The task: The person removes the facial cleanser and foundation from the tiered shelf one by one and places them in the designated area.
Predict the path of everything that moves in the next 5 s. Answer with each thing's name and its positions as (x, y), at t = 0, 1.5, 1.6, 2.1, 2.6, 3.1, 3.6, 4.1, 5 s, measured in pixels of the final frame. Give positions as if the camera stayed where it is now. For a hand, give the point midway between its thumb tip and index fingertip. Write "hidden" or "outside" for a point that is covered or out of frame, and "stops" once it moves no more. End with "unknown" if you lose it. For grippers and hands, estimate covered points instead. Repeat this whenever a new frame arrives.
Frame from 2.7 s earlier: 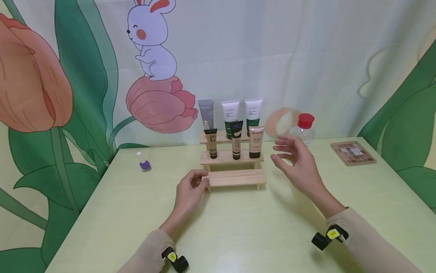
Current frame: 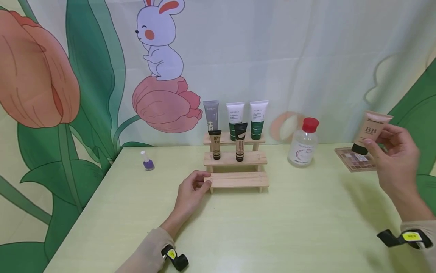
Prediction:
peach BB cream tube with black cap: (369, 133) (371, 185) (369, 186) (365, 189) (367, 190) (370, 191) (369, 194) stops
right hand: (359, 133) (360, 178) (358, 180) (355, 181) (357, 182) (362, 181) (365, 172) (332, 150) (265, 139)

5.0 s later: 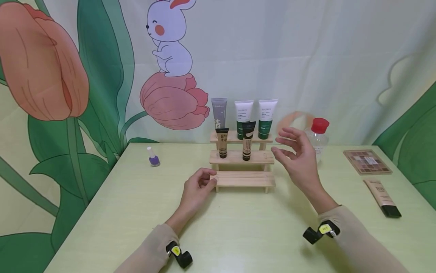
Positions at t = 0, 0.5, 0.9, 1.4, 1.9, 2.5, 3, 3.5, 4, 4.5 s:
slim black and beige foundation tube: (247, 141) (247, 141) (247, 141) (251, 141) (272, 138) (310, 135) (343, 139) (357, 154) (356, 172) (347, 183)
right hand: (273, 138) (251, 140) (246, 140) (248, 139) (268, 137) (302, 135) (332, 138) (346, 152) (345, 165) (336, 175)

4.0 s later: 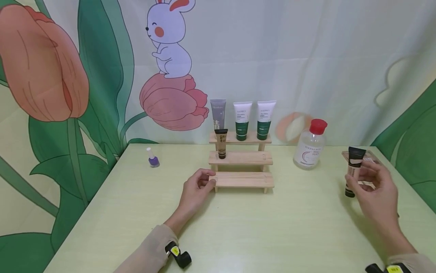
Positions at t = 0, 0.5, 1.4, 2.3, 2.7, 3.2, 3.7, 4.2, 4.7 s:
slim black and beige foundation tube: (353, 172) (344, 183) (339, 192) stops
right hand: (344, 166) (334, 176) (329, 180) (329, 168) (296, 155) (253, 146) (232, 141) (222, 140) (221, 141)

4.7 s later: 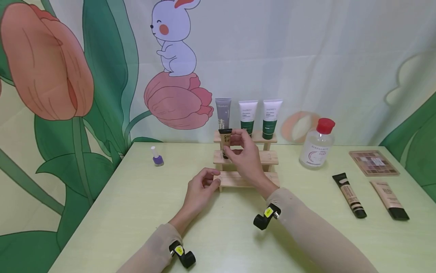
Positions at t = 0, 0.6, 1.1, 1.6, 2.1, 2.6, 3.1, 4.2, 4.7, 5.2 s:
small tan foundation tube with black cap: (225, 143) (236, 145) (272, 140) (308, 138) (327, 142) (332, 161) (330, 182) (341, 193) stops
right hand: (226, 140) (235, 142) (268, 136) (299, 134) (316, 138) (318, 156) (315, 172) (314, 173) (309, 154) (284, 130)

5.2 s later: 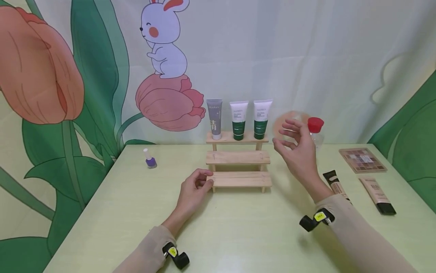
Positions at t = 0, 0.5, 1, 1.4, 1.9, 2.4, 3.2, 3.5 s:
white and green facial cleanser tube: (261, 120) (261, 120) (261, 119) (265, 119) (287, 117) (323, 117) (408, 145) (422, 166)
right hand: (275, 130) (261, 119) (259, 118) (263, 117) (282, 115) (317, 116) (396, 143) (406, 160)

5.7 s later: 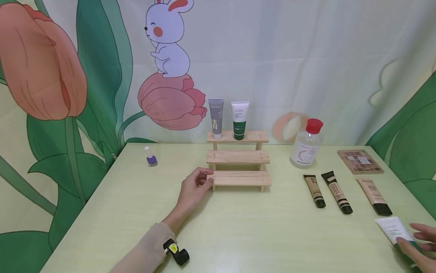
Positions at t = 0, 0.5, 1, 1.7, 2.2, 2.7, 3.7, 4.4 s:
white and green facial cleanser tube: (239, 121) (239, 121) (239, 121) (239, 121) (239, 121) (239, 121) (242, 121) (263, 120)

